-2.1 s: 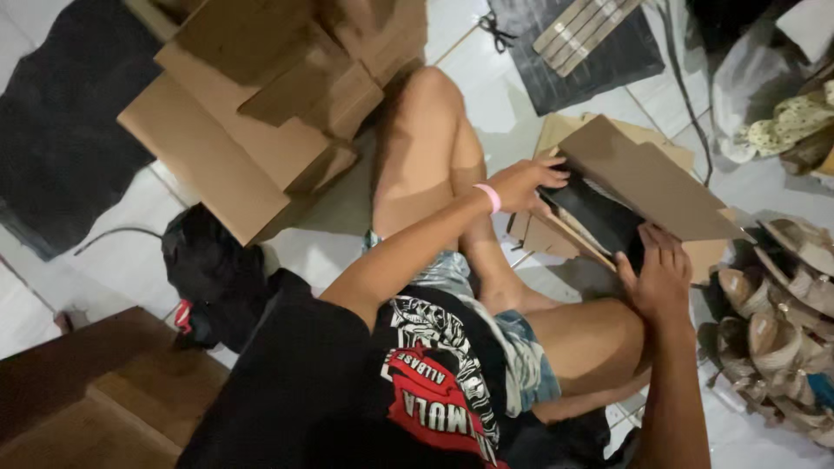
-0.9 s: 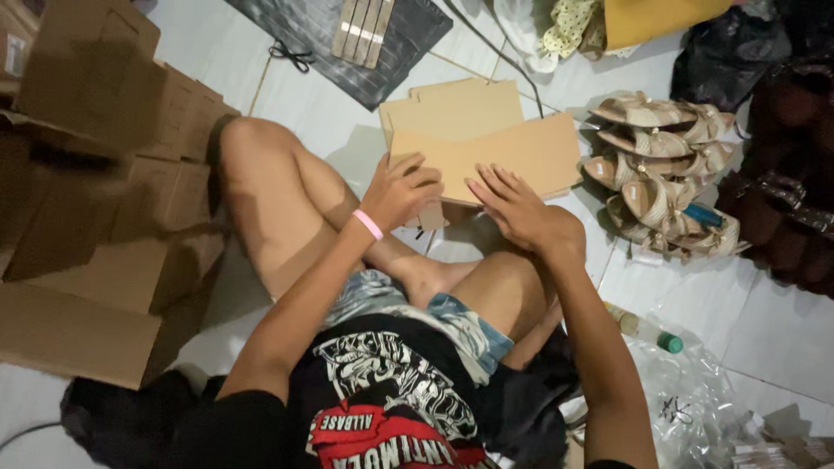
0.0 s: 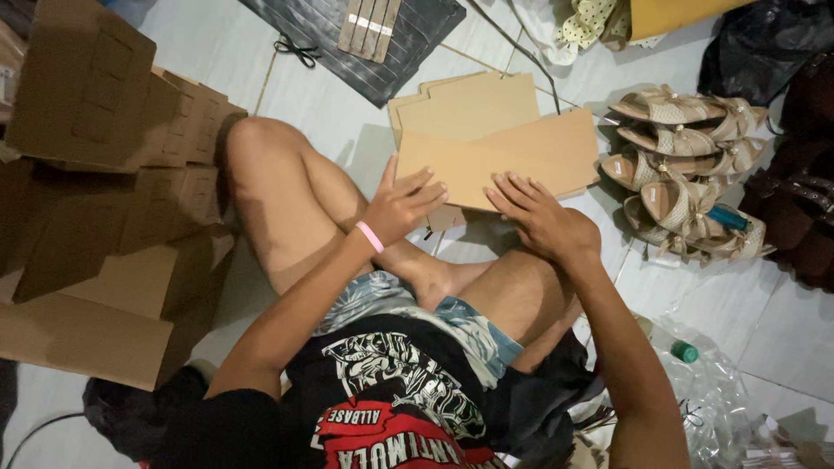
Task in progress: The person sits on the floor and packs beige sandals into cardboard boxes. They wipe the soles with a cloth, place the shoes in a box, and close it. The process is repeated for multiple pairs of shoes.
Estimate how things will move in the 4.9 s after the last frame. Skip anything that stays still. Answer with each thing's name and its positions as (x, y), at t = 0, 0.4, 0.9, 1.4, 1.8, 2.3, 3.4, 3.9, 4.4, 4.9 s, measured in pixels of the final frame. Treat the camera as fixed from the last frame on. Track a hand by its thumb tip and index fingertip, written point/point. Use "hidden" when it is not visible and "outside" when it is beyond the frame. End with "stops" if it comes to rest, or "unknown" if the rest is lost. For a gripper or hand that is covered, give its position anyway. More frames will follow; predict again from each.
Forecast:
brown cardboard shoe box: (467, 176) (468, 173) (465, 173) (316, 249) outside (48, 299) stops
brown cardboard shoe box: (554, 146) (554, 146) (554, 146) (554, 146) (554, 146) (554, 146) (534, 157) (464, 184) (479, 169) (483, 176)
left hand: (426, 208)/(442, 195) (421, 211)/(443, 193) (424, 213)/(437, 198) (337, 317)/(304, 258) outside (111, 342)/(44, 334) (443, 296)/(482, 232) (427, 192)/(387, 130) (442, 162)/(451, 145) (436, 167)/(449, 163)
right hand: (512, 224)/(490, 190) (524, 234)/(492, 191) (493, 215)/(500, 153) (449, 328)/(482, 266) (465, 220)/(466, 199) (503, 213)/(502, 202) (523, 246)/(509, 226) (475, 208)/(494, 204) (523, 181)/(532, 172) (517, 204)/(518, 193)

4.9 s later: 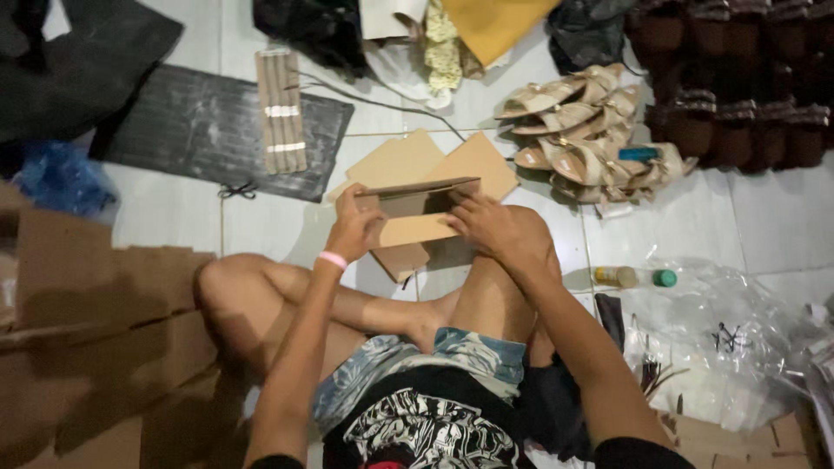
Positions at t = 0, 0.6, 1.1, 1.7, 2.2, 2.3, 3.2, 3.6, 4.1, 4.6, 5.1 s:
brown cardboard shoe box: (417, 215) (425, 213) (405, 187) (395, 193) stops
beige sandal with bow: (586, 86) (586, 86) (586, 86) (586, 86) (586, 86) (586, 86) (634, 56) (676, 35) (513, 114) (449, 170) (409, 197)
beige sandal with bow: (540, 99) (540, 99) (540, 99) (540, 99) (540, 99) (540, 99) (570, 99) (585, 97) (500, 168) (460, 248) (446, 288)
left hand: (377, 225)/(384, 217) (385, 215)/(376, 209) (321, 160)/(329, 157) (293, 203)/(282, 205) (314, 202)/(289, 209) (311, 206)/(290, 208) (314, 199)/(291, 197) (306, 197)/(290, 196) (316, 189)/(290, 186) (399, 251)/(383, 185) (409, 231)/(400, 203)
right hand: (455, 224)/(453, 215) (453, 205)/(465, 177) (467, 205)/(479, 178) (493, 184)/(486, 191) (502, 117)/(495, 128) (506, 117)/(499, 126) (528, 121)/(526, 108) (543, 107)/(528, 109) (500, 184)/(495, 183) (463, 291)/(459, 291) (473, 341)/(466, 334)

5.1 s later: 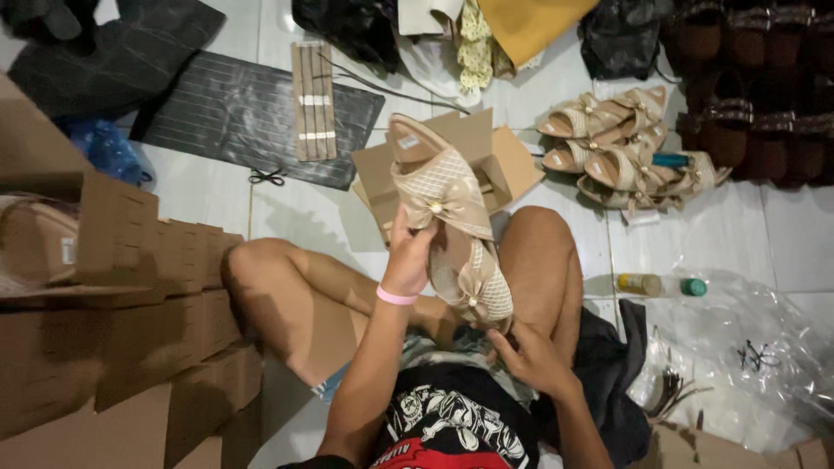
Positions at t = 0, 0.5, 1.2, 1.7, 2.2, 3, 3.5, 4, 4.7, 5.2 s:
beige sandal with bow: (437, 189) (471, 199) (480, 213) (470, 156) (474, 159) (480, 175) (500, 191) (521, 245) (536, 245) (543, 249)
beige sandal with bow: (469, 280) (492, 304) (491, 321) (503, 277) (506, 284) (512, 294) (518, 303) (523, 332) stops
black wiping cloth: (606, 378) (606, 378) (606, 378) (606, 378) (606, 378) (606, 378) (601, 375) (601, 383) (586, 373) (627, 389)
left hand: (437, 220)/(429, 193) (463, 243)/(446, 199) (470, 253)/(452, 205) (463, 211)/(450, 171) (467, 216)/(444, 164) (473, 222)/(461, 182) (487, 229)/(482, 195) (517, 267)/(511, 241) (528, 267)/(526, 243) (536, 274)/(528, 241)
right hand: (494, 336)/(486, 329) (507, 358)/(487, 350) (505, 393)/(500, 386) (534, 357)/(502, 340) (536, 378)/(506, 353) (553, 399)/(519, 362) (610, 324)/(647, 316) (668, 350)/(661, 361) (648, 364)/(606, 352) (696, 394)/(702, 398)

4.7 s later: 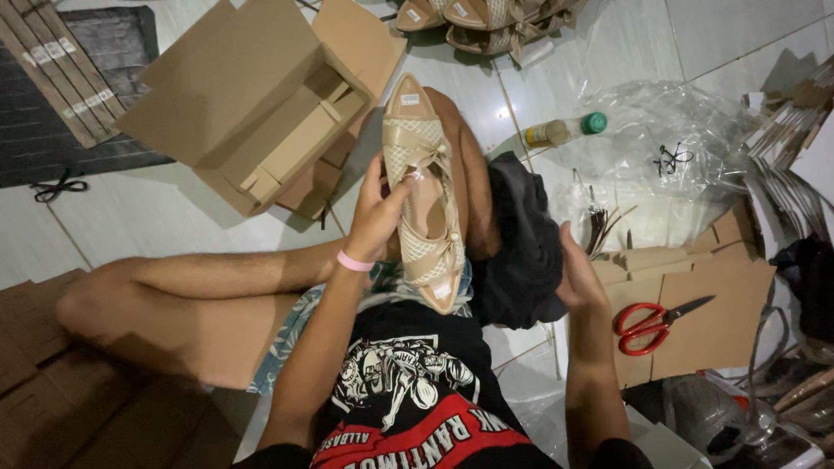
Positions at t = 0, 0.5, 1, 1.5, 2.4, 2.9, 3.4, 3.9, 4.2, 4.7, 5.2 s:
beige sandal with bow: (414, 146) (422, 148) (421, 150) (414, 142) (394, 139) (392, 142) (391, 144) (386, 144) (372, 145) (337, 167) (254, 216)
beige sandal with bow: (433, 250) (429, 251) (429, 255) (431, 250) (434, 243) (432, 245) (431, 246) (430, 243) (423, 242) (426, 236) (435, 200)
black wiping cloth: (519, 245) (560, 243) (536, 232) (537, 219) (532, 209) (515, 251) (515, 255) (513, 253) (509, 297) stops
small bottle with green cap: (563, 130) (563, 130) (563, 130) (585, 135) (548, 112) stops
left hand: (410, 180)/(401, 150) (419, 187)/(401, 147) (416, 190)/(398, 150) (405, 179)/(390, 144) (402, 181)/(369, 145) (408, 186)/(363, 151) (407, 186)/(361, 151) (406, 188)/(359, 153) (392, 191)/(348, 156) (358, 212)/(326, 170) (172, 225)/(147, 185)
right hand: (567, 223)/(528, 224) (618, 229)/(625, 230) (566, 150)/(605, 136) (636, 137)/(611, 141) (548, 168)/(563, 161) (471, 296)/(479, 290) (470, 307)/(474, 296) (474, 299)/(483, 293) (531, 281)/(530, 271) (449, 267)/(442, 226) (498, 207)/(479, 194)

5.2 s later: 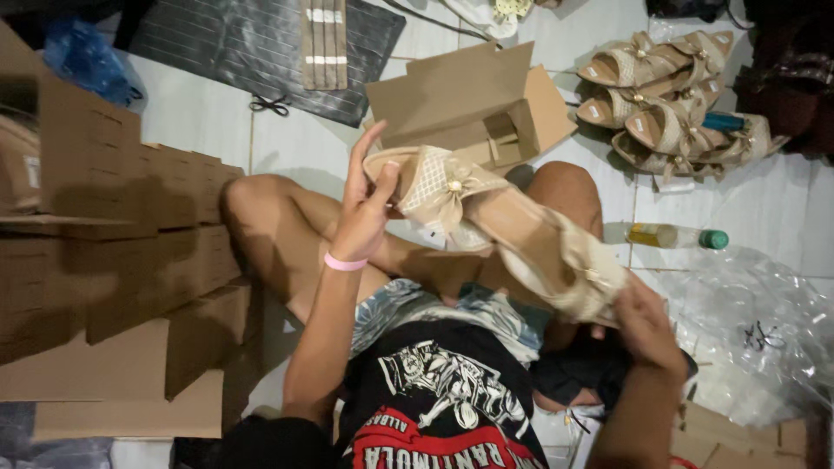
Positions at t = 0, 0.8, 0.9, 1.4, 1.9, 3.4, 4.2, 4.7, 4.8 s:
beige sandal with bow: (446, 193) (444, 198) (436, 198) (486, 214) (484, 227) (510, 205) (456, 152) stops
beige sandal with bow: (554, 258) (622, 279) (624, 291) (506, 327) (506, 327) (506, 327) (497, 331) (527, 250) (522, 249)
left hand: (393, 169)/(387, 134) (361, 184)/(360, 163) (353, 181)/(350, 160) (425, 192)/(421, 171) (426, 216)/(424, 197) (427, 205)/(440, 223) (419, 187)/(432, 158) (450, 270)/(473, 236) (448, 270)/(472, 238)
right hand: (617, 289)/(596, 272) (700, 328)/(664, 298) (687, 331)/(667, 296) (536, 242)/(574, 196) (561, 230)/(569, 204) (636, 140)/(591, 148) (561, 363)/(548, 343) (614, 273)/(595, 239) (614, 268)/(593, 237)

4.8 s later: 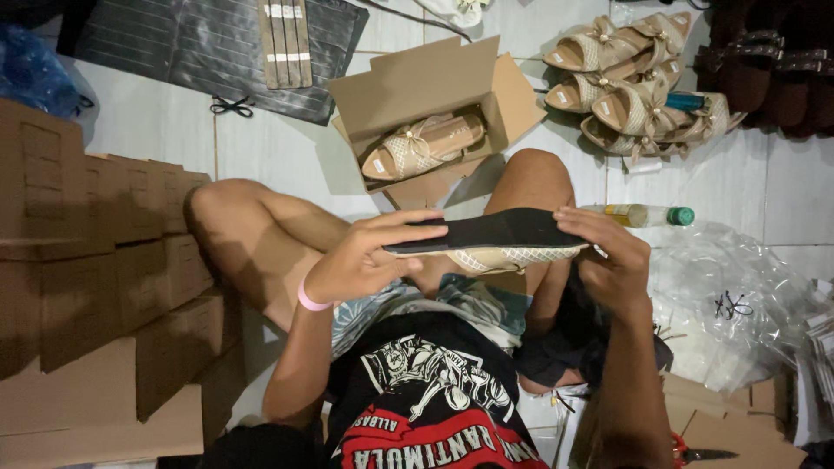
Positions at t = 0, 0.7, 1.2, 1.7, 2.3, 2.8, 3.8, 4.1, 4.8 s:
brown cardboard shoe box: (420, 125) (420, 125) (420, 125) (420, 125) (425, 120) (379, 135) (379, 118) (372, 121) (365, 140)
beige sandal with bow: (489, 241) (481, 228) (488, 215) (454, 140) (434, 138) (391, 148) (390, 143) (384, 141) hidden
left hand: (422, 265)/(443, 232) (391, 214)/(418, 201) (426, 261)/(429, 221) (395, 187)/(399, 136) (383, 158)/(389, 137) (339, 164)/(328, 132) (364, 175)/(331, 137) (365, 175)/(332, 137) (350, 182)/(316, 133)
right hand: (586, 251)/(564, 223) (583, 221)/(550, 205) (611, 191)/(553, 199) (513, 137)/(525, 119) (471, 136)/(480, 117) (483, 148)/(481, 111) (456, 158)/(460, 113) (441, 155)/(445, 108) (422, 172)/(386, 148)

